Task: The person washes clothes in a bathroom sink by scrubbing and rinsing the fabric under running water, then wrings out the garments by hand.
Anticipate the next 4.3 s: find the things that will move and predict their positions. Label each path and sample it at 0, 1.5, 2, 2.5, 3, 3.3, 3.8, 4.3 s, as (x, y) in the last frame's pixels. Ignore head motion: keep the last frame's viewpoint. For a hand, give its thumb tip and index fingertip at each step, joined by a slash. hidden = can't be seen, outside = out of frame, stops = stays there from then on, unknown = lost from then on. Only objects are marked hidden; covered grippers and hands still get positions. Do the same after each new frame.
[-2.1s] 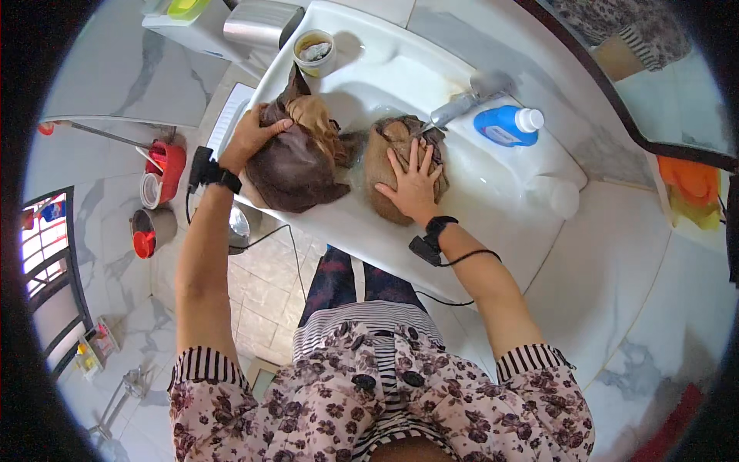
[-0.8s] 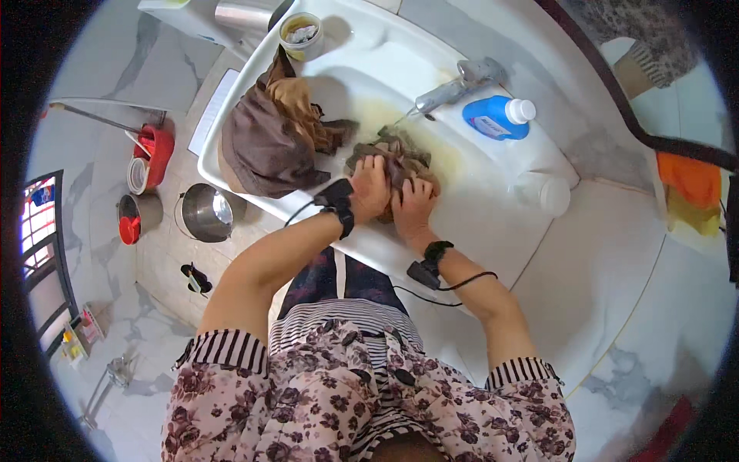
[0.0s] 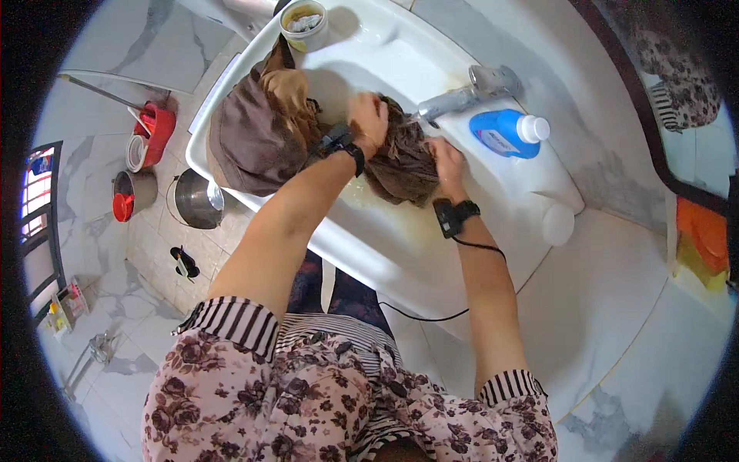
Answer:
brown and tan garment: (402, 156) (418, 164) (397, 189) (396, 191) (407, 184) (394, 183) (381, 179) (398, 184)
left hand: (386, 101)/(377, 101) (410, 111)/(400, 118) (413, 166)/(401, 163) (402, 167)/(399, 161) (408, 118)/(402, 121) (403, 125)/(393, 142) (394, 158)/(392, 150) (403, 126)/(398, 124)
right hand: (431, 139)/(428, 146) (455, 151)/(448, 157) (419, 167)/(420, 170) (406, 175)/(411, 175) (444, 157)/(448, 159) (435, 140)/(421, 144) (399, 171)/(410, 165) (425, 144)/(422, 145)

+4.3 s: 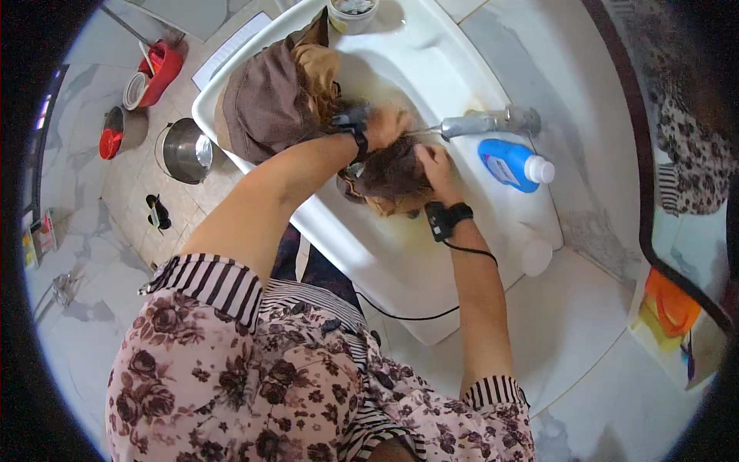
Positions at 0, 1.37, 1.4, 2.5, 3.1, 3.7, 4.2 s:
brown and tan garment: (393, 176) (402, 158) (400, 165) (397, 188) (411, 162) (386, 158) (403, 158)
left hand: (410, 122)/(405, 118) (403, 136)/(402, 135) (402, 134)/(401, 133) (434, 164)/(419, 156) (402, 128)/(405, 104) (402, 155)/(409, 135) (409, 101)/(389, 83)
right hand: (428, 144)/(424, 143) (412, 149)/(415, 151) (416, 149)/(417, 151) (422, 170)/(413, 160) (444, 168)/(460, 155) (398, 165)/(411, 146) (438, 169)/(444, 158)

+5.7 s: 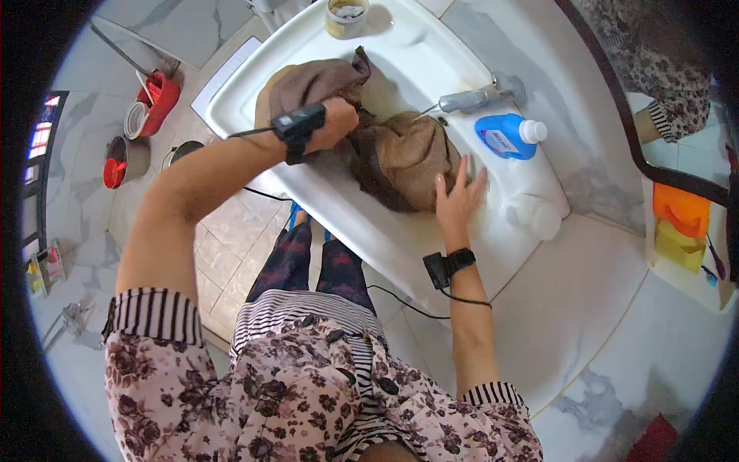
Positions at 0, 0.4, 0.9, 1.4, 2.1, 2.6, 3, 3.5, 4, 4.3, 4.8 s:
brown and tan garment: (406, 159) (393, 152) (393, 157) (403, 160) (400, 160) (402, 149) (432, 155) (483, 140) (506, 135) (513, 140) (436, 155)
brown and tan garment: (314, 98) (296, 84) (289, 76) (304, 81) stops
left hand: (334, 134)/(346, 114) (280, 80)/(306, 58) (262, 70)/(279, 48) (392, 166)/(404, 137) (392, 157)/(398, 121) (384, 181)/(385, 163) (428, 143)/(422, 125) (423, 111)/(433, 97) (499, 38)/(512, 43) (542, 24)/(525, 24) (409, 148)/(415, 125)
right hand: (440, 174)/(466, 154) (372, 161)/(389, 127) (382, 165)/(392, 131) (409, 173)/(426, 149) (398, 164)/(412, 142) (421, 202)/(424, 180) (494, 151)/(491, 138) (605, 142)/(600, 126) (610, 167)/(609, 151) (636, 177)/(633, 161) (471, 160)/(482, 147)

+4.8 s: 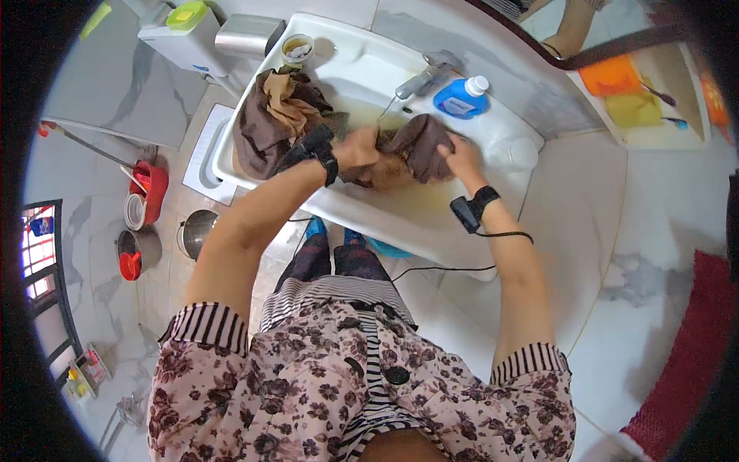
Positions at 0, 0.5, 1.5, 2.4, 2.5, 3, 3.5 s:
brown and tan garment: (404, 150) (396, 177) (381, 166) (440, 107) (440, 102) (398, 129) (395, 118)
left hand: (378, 151)/(377, 132) (372, 187)/(387, 146) (341, 160)/(349, 154) (478, 75)/(474, 67) (474, 55)/(476, 53) (355, 145)/(340, 107) (412, 121)/(400, 92)
right hand: (436, 143)/(444, 130) (404, 172)/(410, 146) (405, 174)/(415, 177) (393, 148)/(407, 117) (398, 132)/(407, 109) (428, 108)/(430, 90) (434, 91)/(419, 85)

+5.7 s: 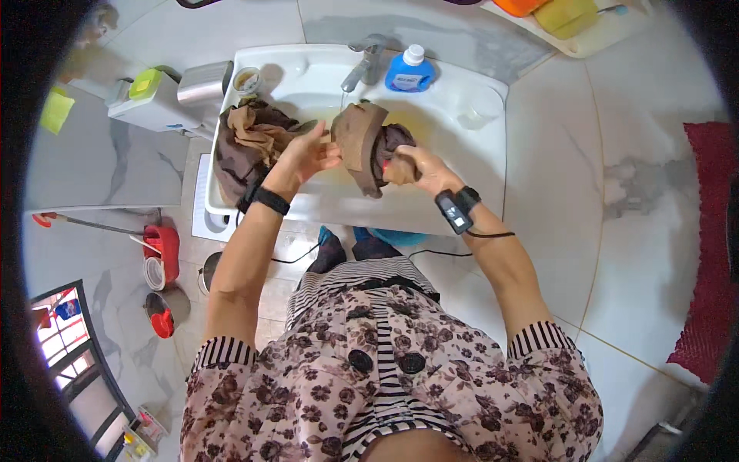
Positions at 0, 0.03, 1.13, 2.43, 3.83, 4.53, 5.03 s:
brown and tan garment: (372, 144) (370, 144) (341, 142) (494, 185) (443, 160) stops
brown and tan garment: (254, 146) (254, 146) (254, 146) (292, 139) (331, 178) (368, 157) (396, 135)
left hand: (322, 118)/(339, 130) (314, 123)/(332, 133) (347, 112)/(348, 113) (288, 127)/(280, 112) (315, 187)/(304, 166) (356, 169)/(356, 164) (375, 145)/(372, 119)
right hand: (391, 151)/(383, 141) (394, 147)/(385, 141) (366, 170)/(379, 134) (471, 211)/(491, 189) (340, 169)/(365, 156) (408, 120)/(400, 122) (458, 69)/(443, 73)

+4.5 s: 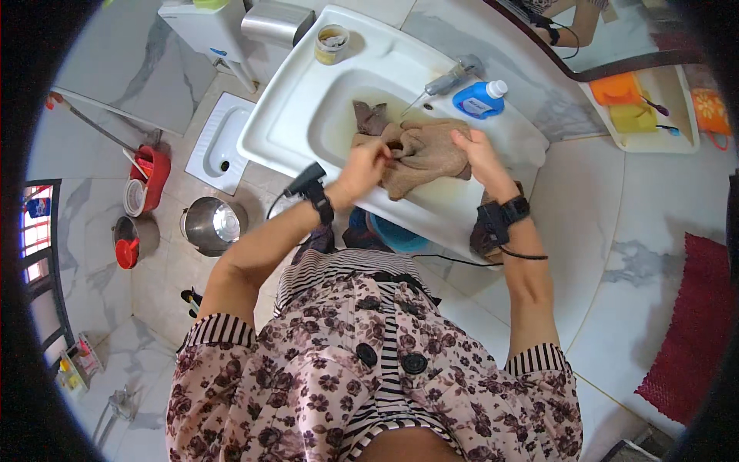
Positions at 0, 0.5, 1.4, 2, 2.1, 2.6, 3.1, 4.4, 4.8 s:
brown and tan garment: (418, 152) (458, 141) (395, 141) (395, 150) (396, 152) (398, 160) (407, 157) (408, 167) (412, 164)
left hand: (384, 157)/(386, 153) (408, 141)/(413, 115) (360, 137)/(375, 94) (364, 168)/(389, 129) (364, 174)/(388, 136) (372, 166)/(384, 141) (378, 111)/(370, 93) (358, 138)/(351, 133) (401, 148)/(395, 142)
right hand: (451, 129)/(442, 128) (523, 104)/(506, 102) (428, 173)/(449, 141) (400, 195)/(398, 140) (401, 194)/(402, 142) (404, 190)/(404, 167) (395, 185)/(404, 180) (401, 171)/(392, 174) (410, 162)/(407, 158)

